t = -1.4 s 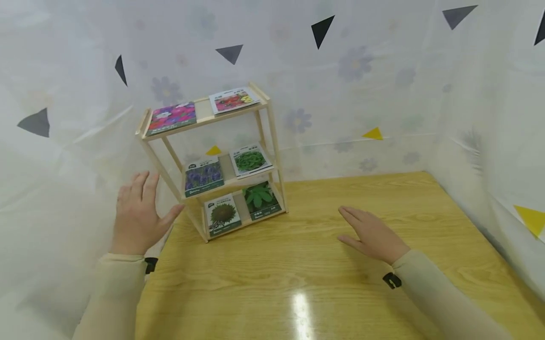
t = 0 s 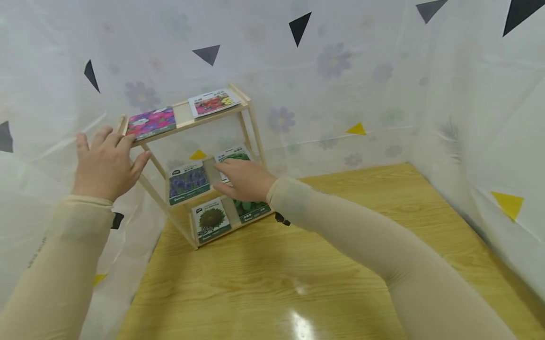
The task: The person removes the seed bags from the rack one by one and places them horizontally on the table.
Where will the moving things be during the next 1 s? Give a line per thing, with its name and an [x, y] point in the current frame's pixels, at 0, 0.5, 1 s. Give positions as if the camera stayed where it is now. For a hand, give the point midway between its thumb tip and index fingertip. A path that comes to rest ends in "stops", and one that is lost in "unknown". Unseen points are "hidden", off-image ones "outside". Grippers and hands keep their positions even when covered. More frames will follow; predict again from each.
pink and purple petunia seed bag: [152, 124] [153, 130] [157, 137]
left hand: [144, 146] [141, 152] [151, 164]
right hand: [216, 176] [200, 155] [196, 145]

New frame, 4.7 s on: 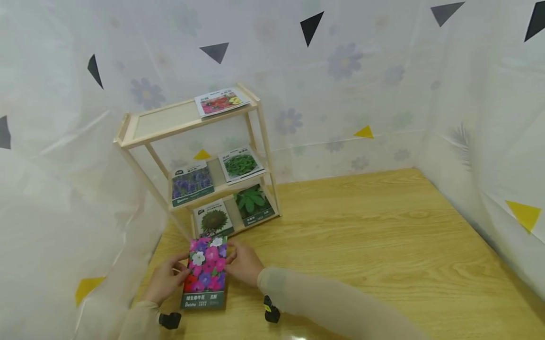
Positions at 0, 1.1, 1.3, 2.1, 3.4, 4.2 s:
pink and purple petunia seed bag: [206, 271] [203, 278] stops
left hand: [192, 263] [192, 272] [191, 273] [195, 273] [196, 274] [191, 264]
right hand: [227, 256] [221, 271] [221, 273] unknown

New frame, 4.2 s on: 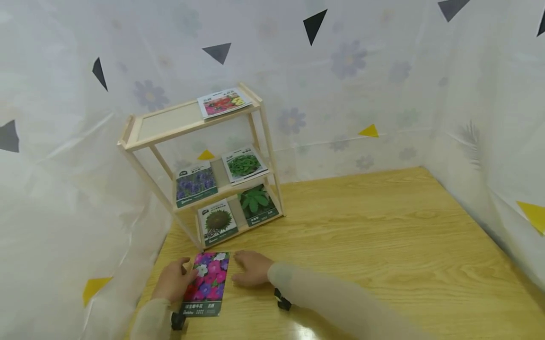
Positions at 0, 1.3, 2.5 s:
left hand: [195, 264] [202, 184] [214, 118]
right hand: [235, 267] [275, 152] [243, 103]

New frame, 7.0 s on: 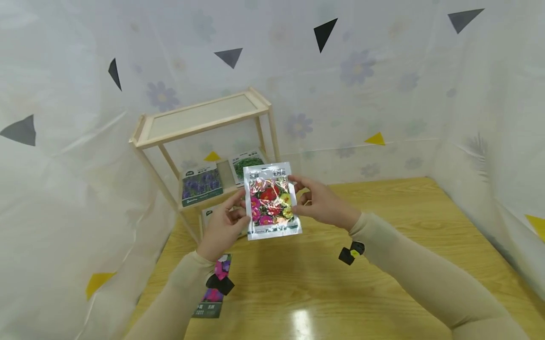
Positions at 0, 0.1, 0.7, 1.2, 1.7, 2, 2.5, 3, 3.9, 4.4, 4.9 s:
white seed bag with red and yellow flowers: [272, 200] [273, 205] [279, 229] [279, 243] [273, 255] [268, 263] [267, 274] [266, 276] [259, 279] [252, 282] [249, 284]
left hand: [250, 202] [252, 207] [259, 230] [260, 243] [259, 255] [257, 262] [259, 276] [260, 283] [256, 289] [249, 291] [246, 293]
right hand: [291, 192] [292, 198] [295, 222] [295, 236] [289, 249] [284, 255] [281, 266] [279, 271] [270, 278] [262, 280] [258, 282]

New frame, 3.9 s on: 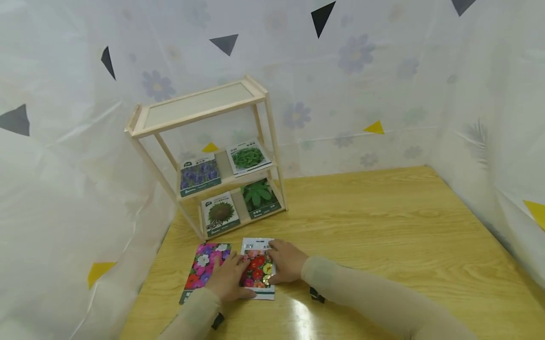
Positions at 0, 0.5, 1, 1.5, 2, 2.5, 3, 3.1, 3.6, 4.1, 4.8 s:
white seed bag with red and yellow flowers: [258, 268] [251, 271] [248, 273] [247, 273] stops
left hand: [256, 278] [249, 280] [246, 282] stops
right hand: [270, 267] [261, 269] [258, 271] [256, 273] [256, 271] [256, 271] [256, 270] [256, 270] [256, 270] [247, 233] [219, 190]

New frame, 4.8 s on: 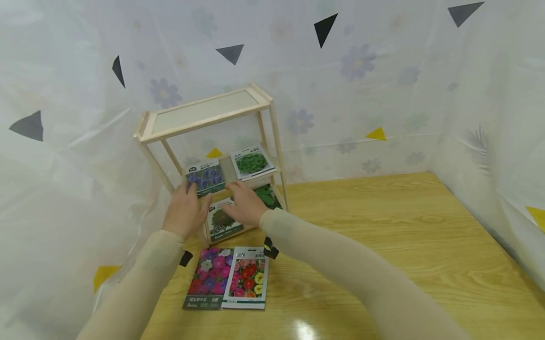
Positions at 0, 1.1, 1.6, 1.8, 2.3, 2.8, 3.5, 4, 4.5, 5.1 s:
lavender seed bag: [205, 178] [204, 181] [207, 187] [207, 189] [210, 194] [214, 206] [234, 214] [257, 225] [272, 232] [282, 236]
left hand: [204, 190] [208, 199] [208, 204] [206, 203] [197, 199] [199, 209] [219, 220] [241, 228] [256, 234] [271, 256]
right hand: [224, 194] [219, 189] [226, 191] [228, 192] [235, 195] [240, 209] [257, 214] [275, 199] [290, 203] [301, 207]

